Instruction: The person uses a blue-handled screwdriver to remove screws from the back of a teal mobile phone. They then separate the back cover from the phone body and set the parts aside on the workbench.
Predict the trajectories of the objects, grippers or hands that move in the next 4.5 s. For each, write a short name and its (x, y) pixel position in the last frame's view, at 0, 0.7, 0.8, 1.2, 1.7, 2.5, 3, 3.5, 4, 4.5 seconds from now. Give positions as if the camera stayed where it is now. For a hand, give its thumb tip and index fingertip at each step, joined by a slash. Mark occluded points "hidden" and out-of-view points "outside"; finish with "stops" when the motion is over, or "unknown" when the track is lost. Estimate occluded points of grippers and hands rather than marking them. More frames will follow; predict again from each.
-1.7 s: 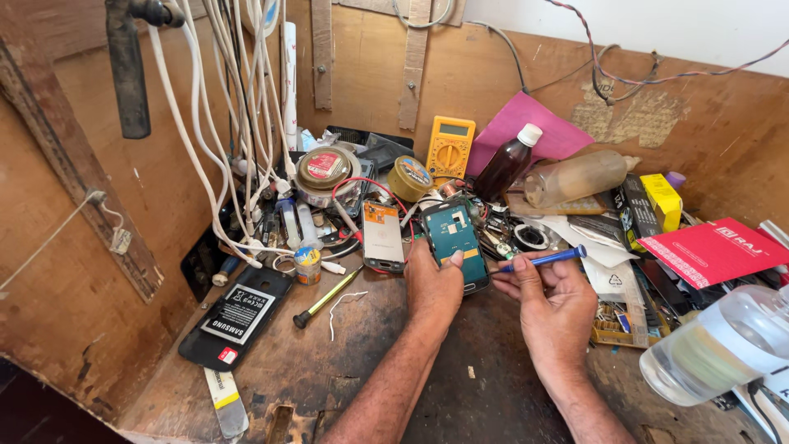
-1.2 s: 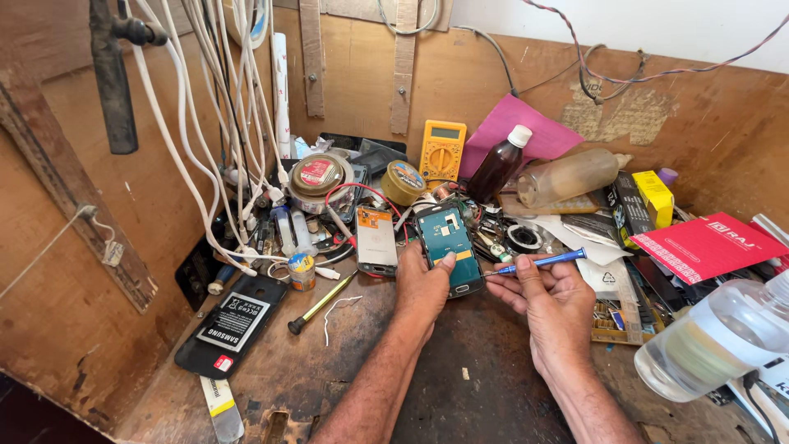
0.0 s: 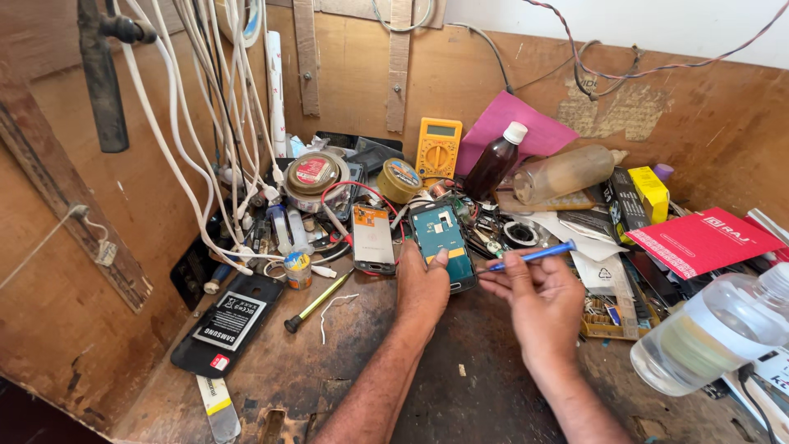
teal mobile phone with black back: (441, 247) (442, 244) (443, 246) (434, 242) (459, 238) (469, 276) (469, 285) stops
blue-handled screwdriver: (529, 258) (531, 260) (530, 261) (540, 260) (595, 264) (547, 251) (522, 253) (509, 259) (503, 265) (521, 251)
left hand: (443, 251)/(428, 248) (443, 249)/(432, 243) (445, 249)/(430, 242) (438, 241)/(430, 236) (456, 253)/(438, 225) (452, 253)/(440, 239) (452, 258)/(442, 241) stops
right hand: (513, 254)/(507, 254) (518, 255)/(508, 261) (514, 256)/(505, 257) (528, 255)/(520, 253) (581, 252)/(578, 251) (526, 248)/(528, 241) (494, 249)/(498, 247) (484, 254)/(486, 251) (480, 260)/(483, 256) (496, 245)/(499, 244)

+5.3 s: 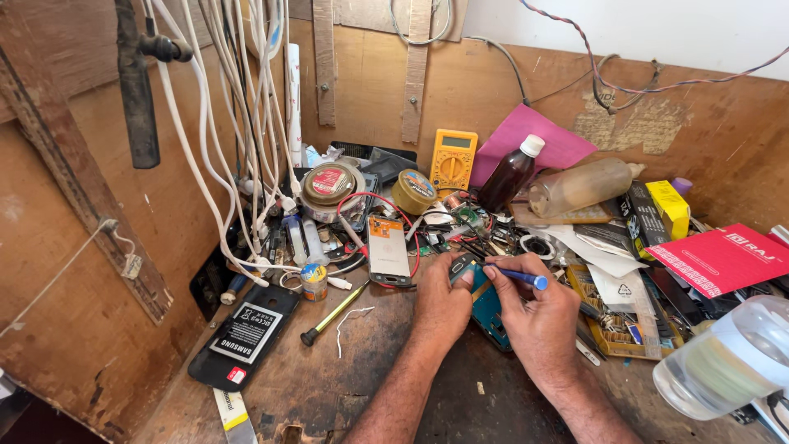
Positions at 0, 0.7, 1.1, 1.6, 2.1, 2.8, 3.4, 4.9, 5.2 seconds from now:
teal mobile phone with black back: (486, 303) (488, 304) (488, 303) (489, 303) (489, 303) (488, 304) (488, 304) (478, 285) (481, 289)
blue-handled screwdriver: (513, 275) (524, 253) (522, 241) (526, 239) (521, 236) (526, 242) (526, 238) (533, 352) (541, 343)
thin black strip: hidden hidden hidden hidden hidden hidden (516, 392) (506, 377) hidden
left hand: (469, 272)/(462, 255) (468, 273)/(461, 257) (470, 273)/(461, 257) (468, 274)/(460, 257) (470, 273)/(463, 257) (469, 276)/(462, 260) (469, 274)/(464, 259) (456, 275)/(450, 262) (491, 300)/(461, 263)
right hand: (490, 269)/(495, 263) (494, 254)/(500, 258) (499, 244)/(505, 247) (507, 238)/(512, 243) (496, 244)/(506, 243) (510, 240)/(509, 243) (508, 237)/(506, 239) (496, 394)/(523, 379) (515, 356)/(530, 360)

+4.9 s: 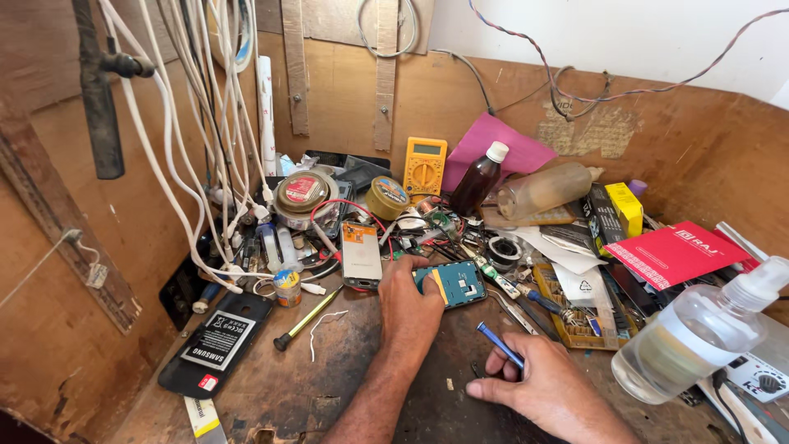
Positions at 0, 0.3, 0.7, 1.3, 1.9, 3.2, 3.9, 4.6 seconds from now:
teal mobile phone with black back: (449, 285) (451, 288) (455, 292) (443, 292) (434, 293) (434, 293) (451, 279) (446, 275)
blue-handled screwdriver: (502, 347) (510, 338) (521, 320) (516, 325) (498, 317) (493, 270) (552, 260) (532, 263)
thin black strip: (477, 371) hidden hidden hidden hidden hidden (494, 304) (494, 304)
left hand: (428, 276)/(422, 263) (461, 298)/(432, 264) (475, 316)/(442, 274) (462, 316)/(432, 261) (505, 323)/(512, 322) (499, 347)/(477, 319) (462, 303)/(432, 257) (459, 296)/(425, 244)
right hand: (467, 388)/(494, 373) (486, 351)/(501, 354) (500, 333)/(515, 334) (493, 329)/(516, 328) (488, 322)/(505, 317) (488, 276)/(501, 271) (537, 257)/(530, 260) (510, 262)/(510, 253)

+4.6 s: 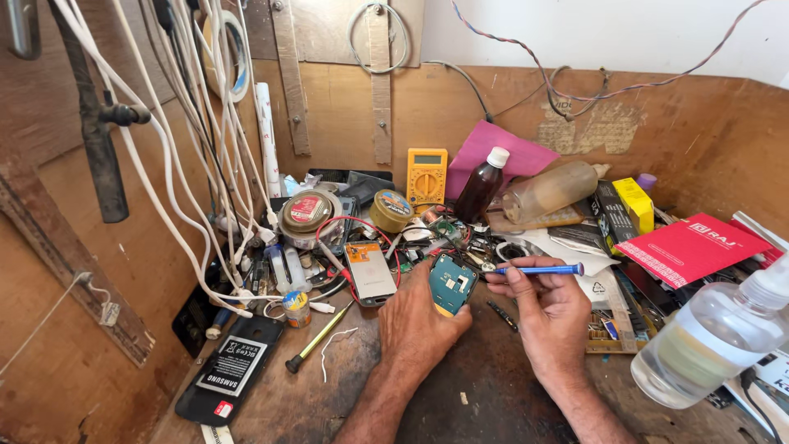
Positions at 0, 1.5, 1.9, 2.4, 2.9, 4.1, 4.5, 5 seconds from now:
blue-handled screwdriver: (535, 270) (499, 238) (523, 247) (516, 261) (504, 266) (518, 249) (520, 257) (505, 289)
right hand: (513, 271)/(512, 261) (487, 236)/(483, 246) (505, 248)/(503, 248) (497, 265)/(498, 261) (483, 270)/(486, 270) (501, 252)/(501, 254) (499, 260)/(500, 260) (479, 284)/(484, 283)

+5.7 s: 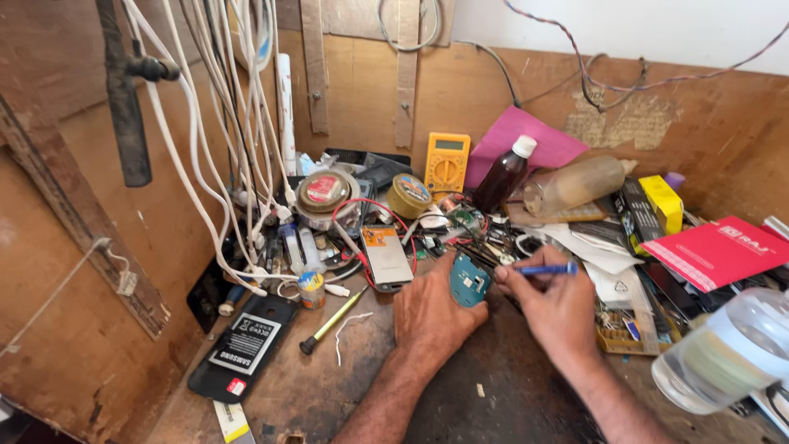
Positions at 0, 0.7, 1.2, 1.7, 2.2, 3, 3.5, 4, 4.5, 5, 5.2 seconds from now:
blue-handled screwdriver: (538, 270) (537, 247) (532, 246) (532, 247) (537, 249) (538, 254) (543, 258) (535, 263) (546, 265) stops
right hand: (500, 268)/(511, 272) (508, 256)/(519, 257) (507, 253)/(516, 253) (508, 255)/(517, 254) (513, 254)/(519, 256) (512, 260)/(522, 263) (516, 264)/(523, 267) (502, 274)/(513, 273) (518, 268)/(525, 268) (518, 259)/(526, 260) (514, 258)/(522, 259)

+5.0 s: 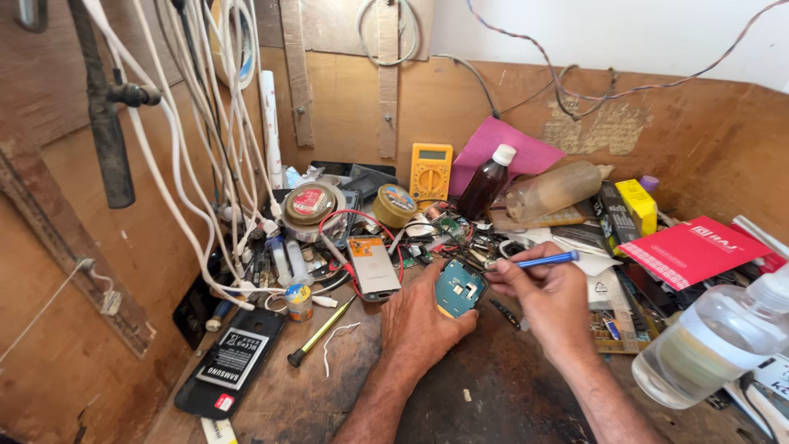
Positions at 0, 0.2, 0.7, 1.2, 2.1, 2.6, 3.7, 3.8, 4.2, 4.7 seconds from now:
teal mobile phone with black back: (457, 291) (456, 292) (455, 293) (433, 284) (434, 293) (434, 294) (438, 290) (440, 290) (438, 290) (435, 284)
blue-handled screwdriver: (535, 261) (530, 262) (525, 268) (547, 277) (527, 290) (502, 301) (494, 315) (492, 316) (480, 315) (536, 287)
left hand: (472, 316)/(443, 263) (472, 316)/(441, 261) (469, 317)/(441, 265) (429, 257)/(445, 255) (410, 262)/(455, 262) (411, 264)/(451, 263) (414, 259)/(464, 259) (416, 259)/(464, 259) (416, 260)/(459, 262) (410, 257)/(446, 254)
right hand: (505, 263)/(512, 264) (500, 262)/(509, 263) (494, 268)/(503, 271) (519, 269)/(525, 269) (490, 286)/(494, 284) (467, 300)/(470, 301) (455, 318)/(459, 313) (452, 320)/(456, 312) (441, 319)/(446, 310) (503, 281)/(502, 276)

